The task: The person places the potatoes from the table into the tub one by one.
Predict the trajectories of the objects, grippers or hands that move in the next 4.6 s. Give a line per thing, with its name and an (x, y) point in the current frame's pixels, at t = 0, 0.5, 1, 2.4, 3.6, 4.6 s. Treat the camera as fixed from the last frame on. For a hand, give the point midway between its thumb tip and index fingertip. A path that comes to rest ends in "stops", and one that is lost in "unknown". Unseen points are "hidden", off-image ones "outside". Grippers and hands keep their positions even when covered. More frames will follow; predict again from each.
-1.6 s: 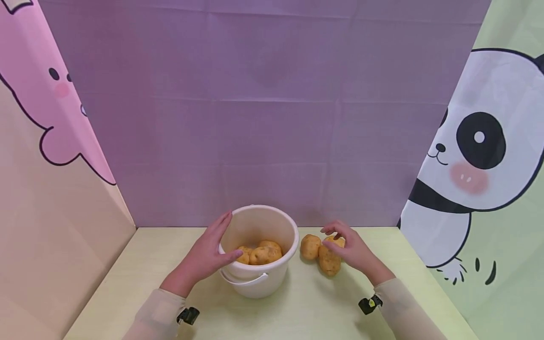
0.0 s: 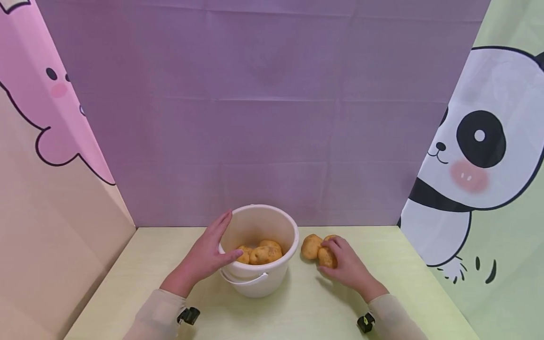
large yellow-brown potato: (327, 259) (326, 259) (326, 259) (326, 239) (297, 215) (263, 216)
right hand: (311, 255) (311, 256) (311, 257) (310, 234) (281, 213) (249, 216)

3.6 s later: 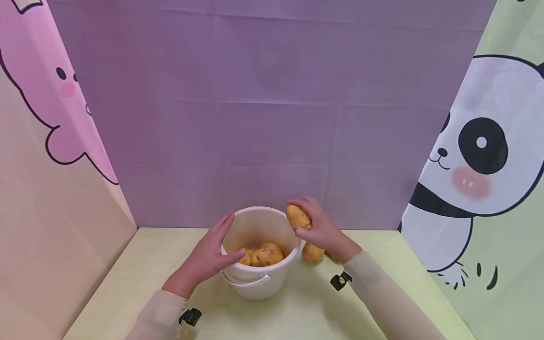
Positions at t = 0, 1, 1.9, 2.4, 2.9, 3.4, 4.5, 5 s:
large yellow-brown potato: (298, 217) (265, 218) (256, 223) (256, 237) stops
right hand: (282, 215) (250, 218) (243, 221) (242, 222) (246, 217) (276, 210) (319, 235) (320, 240)

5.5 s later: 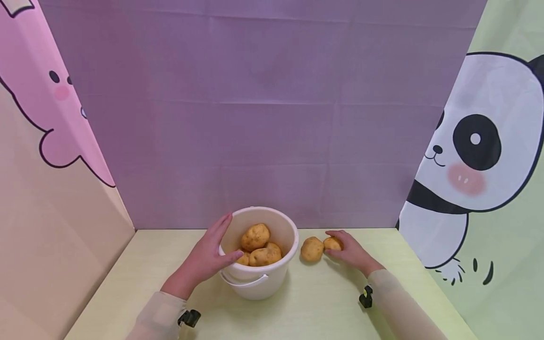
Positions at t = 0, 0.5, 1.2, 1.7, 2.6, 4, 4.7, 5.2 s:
smooth yellow potato: (333, 246) (333, 245) (335, 242) (335, 234) (323, 220) (277, 214) (255, 218) (247, 222)
right hand: (317, 240) (317, 242) (320, 239) (321, 231) (307, 218) (261, 212) (239, 217) (231, 221)

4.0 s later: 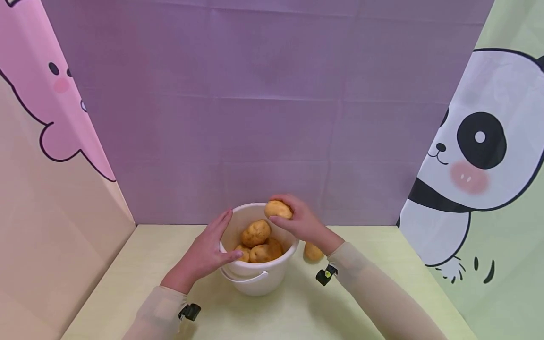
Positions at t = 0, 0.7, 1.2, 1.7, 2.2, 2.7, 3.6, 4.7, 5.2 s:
smooth yellow potato: (279, 211) (256, 215) (248, 219) (245, 222) (243, 254) stops
right hand: (262, 209) (240, 214) (232, 218) (230, 220) (232, 218) (234, 217) (274, 212) (300, 225) (300, 235)

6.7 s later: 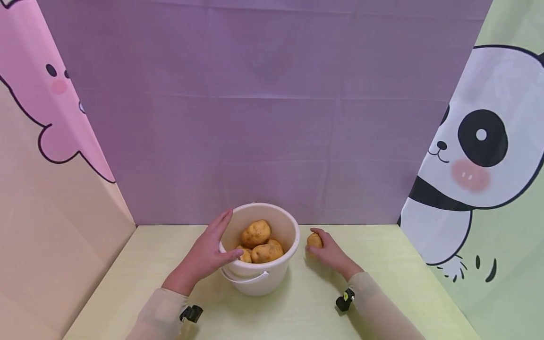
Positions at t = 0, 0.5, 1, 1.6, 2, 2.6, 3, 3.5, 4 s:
oval yellow potato: (314, 243) (316, 237) (316, 231) (315, 221) (316, 215) (306, 209) (299, 210) (289, 211) (280, 214)
right hand: (301, 236) (303, 231) (304, 225) (301, 217) (301, 211) (292, 205) (284, 206) (274, 207) (264, 210)

